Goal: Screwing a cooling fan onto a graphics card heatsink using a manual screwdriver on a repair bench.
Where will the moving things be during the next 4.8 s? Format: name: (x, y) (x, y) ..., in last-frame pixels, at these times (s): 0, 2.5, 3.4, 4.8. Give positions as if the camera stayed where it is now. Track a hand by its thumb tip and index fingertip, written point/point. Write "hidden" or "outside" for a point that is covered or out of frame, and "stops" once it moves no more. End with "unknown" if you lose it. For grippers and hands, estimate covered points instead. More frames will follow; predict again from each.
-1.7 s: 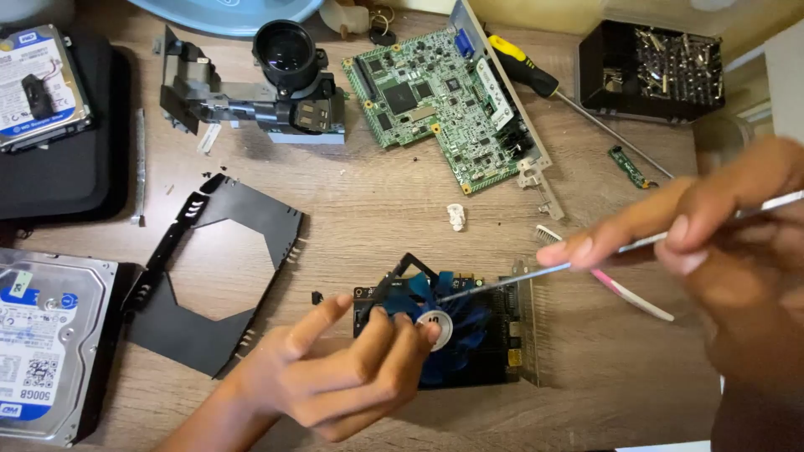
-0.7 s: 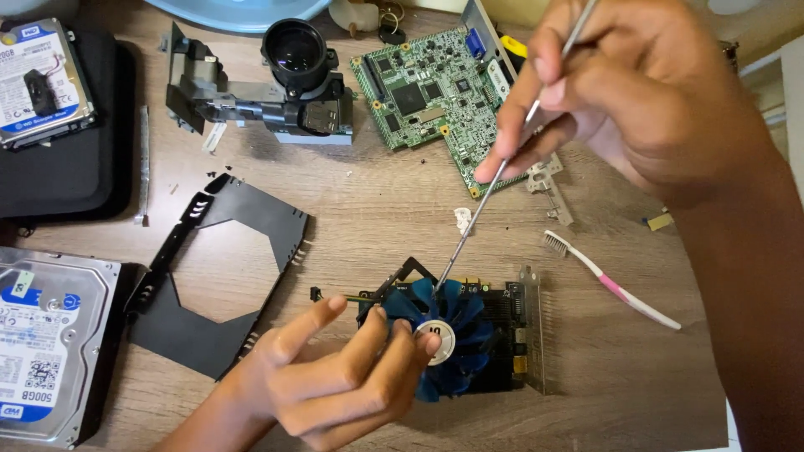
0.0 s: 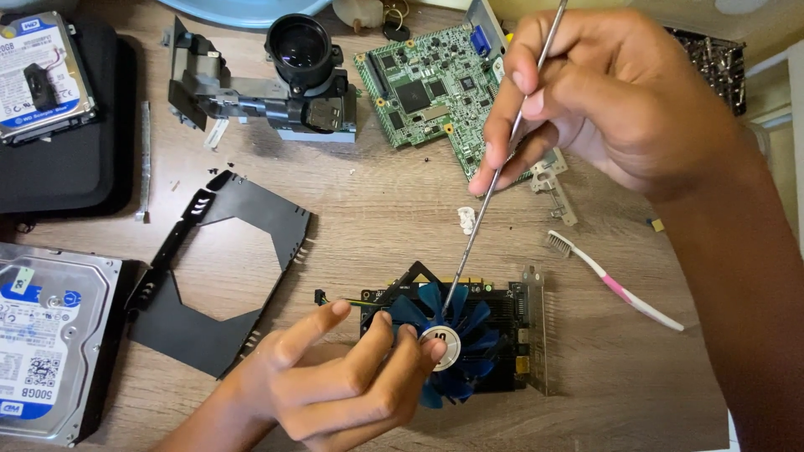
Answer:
blue cooling fan: (440, 347) (442, 342) (444, 363) (445, 326)
screwdriver with clear and red handle: (524, 107) (508, 139) (494, 111) (605, 123)
left hand: (446, 343)/(414, 360) (435, 341)/(428, 353) (370, 370)/(401, 356) (451, 316)/(424, 346)
right hand: (520, 104)/(533, 102) (757, 113)/(750, 118) (490, 111)/(491, 109) (578, 174)/(533, 154)

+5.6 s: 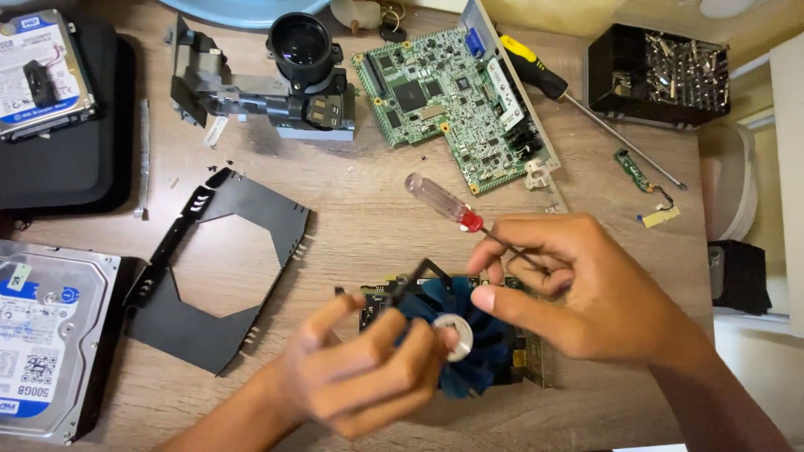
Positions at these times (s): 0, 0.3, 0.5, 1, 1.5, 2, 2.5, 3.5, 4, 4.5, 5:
blue cooling fan: (452, 338) (380, 271) (377, 273) (374, 280) (358, 295) (382, 313) (455, 378) (466, 387) (445, 350) (474, 381) (467, 408)
screwdriver with clear and red handle: (487, 234) (565, 195) (548, 226) (510, 264) (485, 328) (512, 308) (564, 302) (444, 296) (541, 242) (650, 325) (556, 353)
left hand: (450, 330)/(432, 355) (383, 252)/(365, 283) (373, 250)/(361, 281) (372, 257)/(358, 286) (355, 267)/(342, 300) (383, 301)/(373, 334) (453, 385)/(432, 393) (453, 407)/(452, 396) (443, 346)/(432, 365) (468, 395)/(463, 388) (476, 417)/(474, 423)
right hand: (474, 297)/(473, 287) (542, 241)/(529, 242) (540, 265)/(530, 261) (508, 291)/(508, 264) (446, 335)/(434, 311) (528, 328)/(519, 311) (551, 338)/(550, 332) (479, 362)/(456, 327) (560, 288)/(542, 275) (620, 362)/(622, 349) (531, 388)/(515, 384)

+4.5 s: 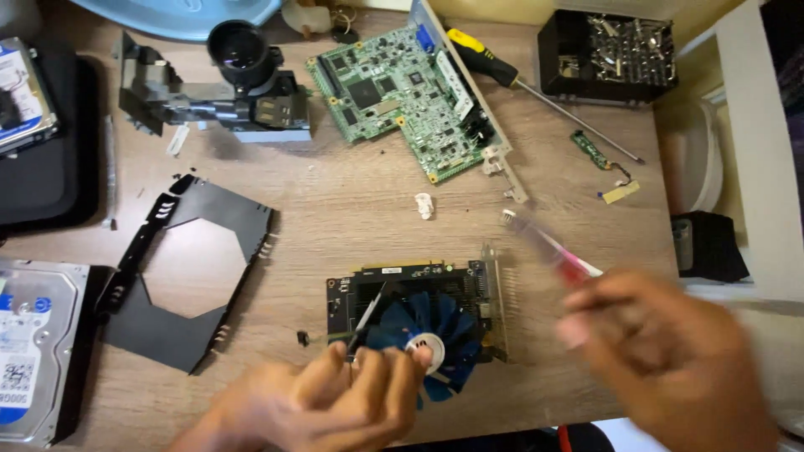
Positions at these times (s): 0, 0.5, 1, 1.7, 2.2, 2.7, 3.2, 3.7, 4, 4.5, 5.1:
blue cooling fan: (425, 352) (426, 382) (419, 347) (403, 332) (423, 335) (402, 321) (399, 316) (394, 312) stops
screwdriver with clear and red handle: (590, 286) (514, 324) (487, 291) (453, 275) (487, 293) (467, 318) (472, 336) (444, 372) (437, 379) (431, 377) (443, 371)
left hand: (422, 366)/(412, 358) (432, 387)/(427, 392) (417, 434)/(402, 338) (406, 380)/(393, 301) (371, 337)/(365, 290) (367, 291)/(385, 271) (380, 272)/(399, 264) (389, 264)/(404, 245) (394, 265)/(407, 248) (385, 264)/(403, 250) (377, 268)/(398, 251)
right hand: (565, 324)/(567, 312) (490, 359)/(478, 358) (473, 316)/(461, 329) (448, 293)/(460, 330) (477, 318)/(472, 334) (456, 346)/(460, 368) (444, 366)/(443, 355) (427, 370)/(424, 363) (423, 377)/(421, 372) (410, 379)/(414, 373) (426, 372)/(426, 359)

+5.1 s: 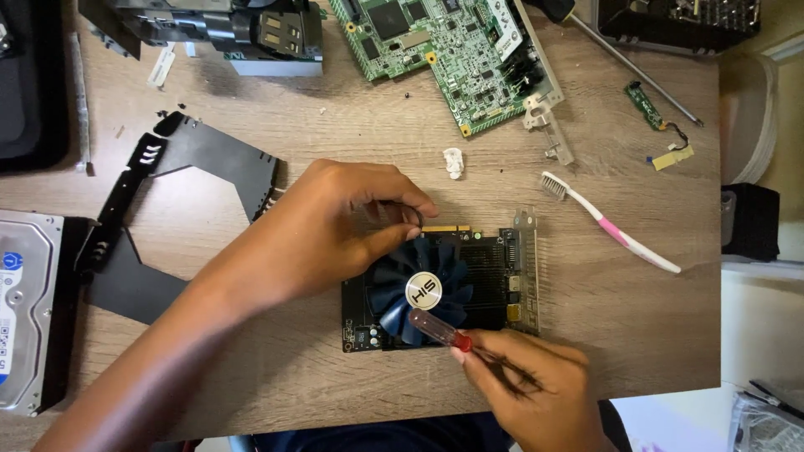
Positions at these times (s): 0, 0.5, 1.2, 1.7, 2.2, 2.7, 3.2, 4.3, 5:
blue cooling fan: (423, 290) (432, 293) (439, 292) (442, 321) (456, 315) (461, 307) (448, 297) stops
screwdriver with clear and red handle: (477, 352) (494, 346) (516, 338) (550, 335) (542, 246) (459, 210) (431, 207) (436, 210) (479, 228)
left hand: (414, 239)/(439, 219) (423, 289)/(441, 228) (411, 290)/(437, 245) (390, 332)/(420, 285) (412, 379)/(386, 302) (467, 368)/(388, 322) (467, 348)/(401, 333) (478, 356)/(447, 330) (449, 360)/(429, 349)
right hand: (457, 352)/(458, 338) (481, 348)/(478, 328) (495, 339)/(504, 306) (507, 342)/(501, 317) (522, 282)/(500, 262) (462, 242)/(438, 251) (433, 240)/(411, 239) (444, 247)/(432, 250) (478, 244)/(472, 246)

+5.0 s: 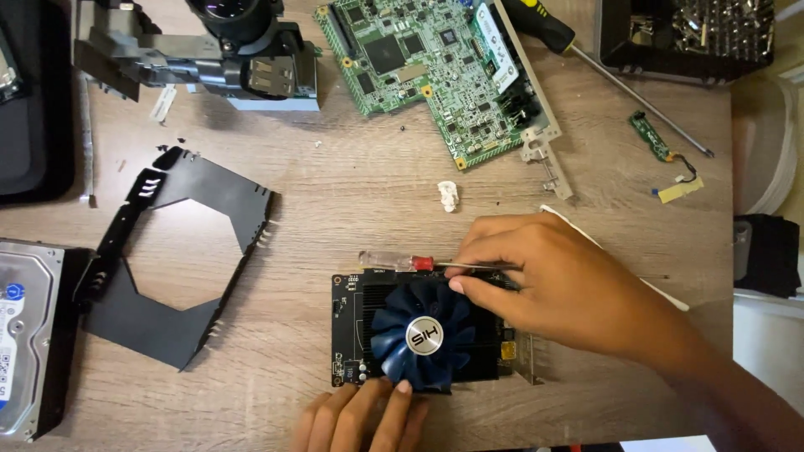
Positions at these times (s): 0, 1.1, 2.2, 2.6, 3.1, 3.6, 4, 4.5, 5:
blue cooling fan: (425, 335) (408, 338) (403, 343) (404, 343) (403, 344) stops
screwdriver with clear and red handle: (455, 265) (447, 247) (585, 356) (589, 368) (583, 381) (624, 378) (618, 383) (614, 374) (619, 398)
left hand: (428, 395)/(405, 384) (426, 395)/(415, 343) (405, 381)/(411, 353) (402, 375)/(409, 360) (399, 381)/(408, 360) (416, 402)/(404, 355) (418, 401)/(396, 304) (417, 404)/(397, 296) (418, 404)/(402, 297)
right hand: (452, 282)/(448, 282) (449, 268)/(429, 255) (690, 404)/(691, 367) (665, 395)/(583, 358) (618, 393)/(549, 353) (576, 362)/(523, 354) (561, 343)/(535, 371) (553, 344)/(558, 358) (581, 368)/(528, 338)

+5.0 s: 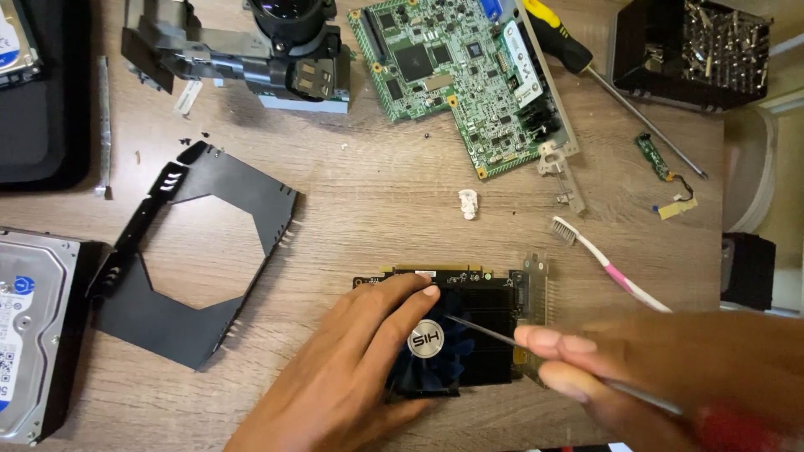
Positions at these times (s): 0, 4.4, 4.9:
left hand: (443, 394)/(434, 289) (441, 395)/(448, 279) (452, 403)/(449, 282)

